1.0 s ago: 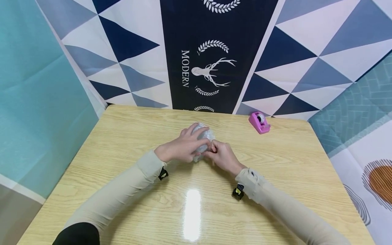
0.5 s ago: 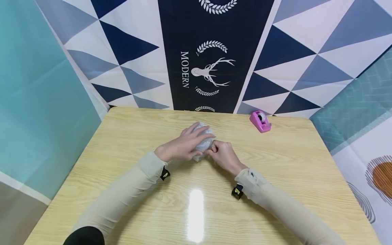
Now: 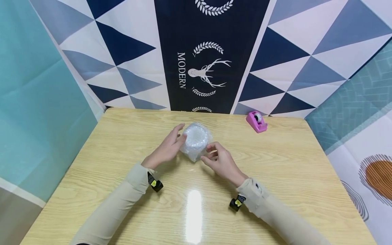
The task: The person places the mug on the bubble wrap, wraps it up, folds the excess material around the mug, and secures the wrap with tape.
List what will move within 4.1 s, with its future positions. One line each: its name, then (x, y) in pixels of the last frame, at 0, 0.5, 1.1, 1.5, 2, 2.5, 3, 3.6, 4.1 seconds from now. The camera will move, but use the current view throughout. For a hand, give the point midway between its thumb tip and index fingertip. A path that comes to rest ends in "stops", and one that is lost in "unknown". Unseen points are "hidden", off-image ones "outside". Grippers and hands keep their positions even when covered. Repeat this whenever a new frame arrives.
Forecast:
mug wrapped in bubble wrap: (196, 141) (199, 140) (200, 142) (199, 142) (199, 141) (191, 136) (181, 128) (174, 124) (169, 119)
left hand: (193, 130) (198, 142) (194, 148) (191, 140) (190, 139) (183, 135) (173, 127) (166, 123) (161, 119)
right hand: (210, 154) (210, 146) (217, 141) (216, 144) (215, 143) (207, 138) (195, 130) (188, 125) (183, 121)

